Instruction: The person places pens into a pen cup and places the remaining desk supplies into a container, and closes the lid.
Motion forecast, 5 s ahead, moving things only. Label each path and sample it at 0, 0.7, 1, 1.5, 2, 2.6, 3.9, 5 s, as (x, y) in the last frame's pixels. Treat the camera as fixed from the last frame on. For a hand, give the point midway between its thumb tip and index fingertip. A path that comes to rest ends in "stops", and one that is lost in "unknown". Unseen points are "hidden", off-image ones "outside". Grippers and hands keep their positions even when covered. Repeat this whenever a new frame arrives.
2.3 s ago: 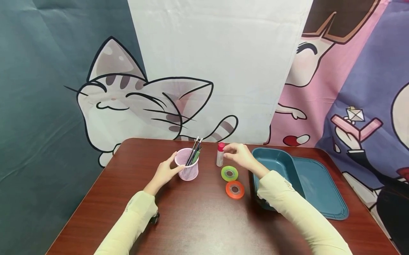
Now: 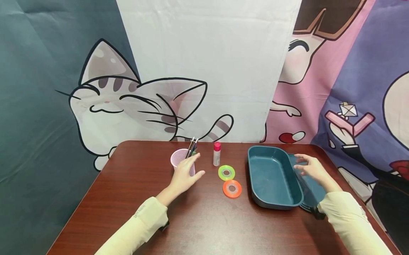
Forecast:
orange round magnet: (232, 188) (232, 188) (232, 188) (232, 188) (232, 188) (233, 188) (260, 179) (274, 190)
left hand: (201, 164) (219, 184) (223, 188) (227, 191) (230, 191) (231, 191) (258, 180) (275, 191)

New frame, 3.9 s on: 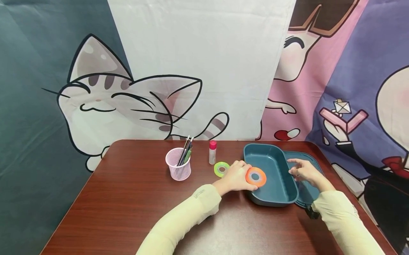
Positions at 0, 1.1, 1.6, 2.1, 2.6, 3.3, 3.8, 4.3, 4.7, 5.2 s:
orange round magnet: (256, 177) (270, 188) (274, 189) stops
left hand: (254, 179) (271, 189) (269, 189) (264, 174) (245, 166) (230, 169) (226, 171) (222, 175) stops

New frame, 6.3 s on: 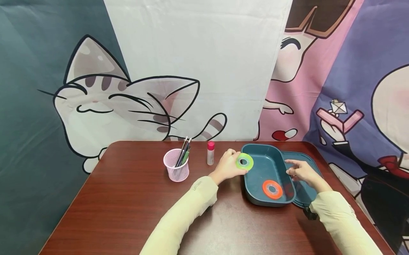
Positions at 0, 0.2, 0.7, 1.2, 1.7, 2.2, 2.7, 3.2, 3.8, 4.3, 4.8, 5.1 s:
green round magnet: (244, 161) (248, 163) (256, 167) (256, 168) stops
glue stick with pink cap: (210, 153) (210, 153) (210, 153) (210, 153) (210, 153) (210, 153) (210, 153) (210, 153) (210, 152) (211, 153) (220, 147) (227, 146)
left hand: (244, 163) (248, 163) (256, 168) (258, 170) (256, 169) (257, 161) (228, 142) (210, 144) (210, 150) (212, 151) (220, 144) (228, 144)

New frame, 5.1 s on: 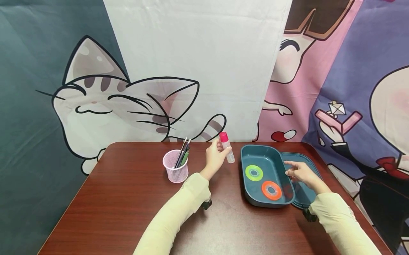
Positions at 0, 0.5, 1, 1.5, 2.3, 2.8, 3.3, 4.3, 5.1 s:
glue stick with pink cap: (227, 147) (246, 157) (255, 170) (258, 177) (264, 178) (264, 180) (260, 182) stops
left hand: (227, 145) (247, 153) (257, 166) (262, 175) (266, 178) (264, 176) (264, 170) (244, 162) (243, 163)
right hand: (286, 168) (285, 168) (286, 168) (286, 168) (286, 168) (286, 167) (292, 167) (323, 181) (331, 193)

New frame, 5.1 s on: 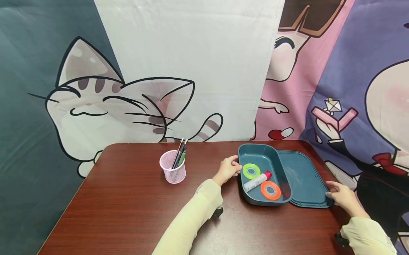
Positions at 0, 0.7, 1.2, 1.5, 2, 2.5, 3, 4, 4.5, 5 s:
teal container lid: (304, 178) (303, 178) (303, 178) (305, 176) (308, 171) (308, 162) (306, 160) (285, 157) (268, 148) (268, 158)
right hand: (329, 190) (329, 191) (331, 191) (335, 187) (338, 176) (340, 162) (337, 159) (294, 154) (269, 157) (252, 165)

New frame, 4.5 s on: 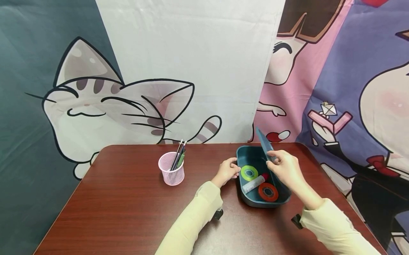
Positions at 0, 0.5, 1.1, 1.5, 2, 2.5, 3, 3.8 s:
teal container lid: (268, 150) (267, 160) (265, 167) (265, 169) (265, 172) stops
right hand: (268, 159) (251, 166) (245, 175) (244, 177) (242, 180) (239, 182) (250, 175) (274, 170)

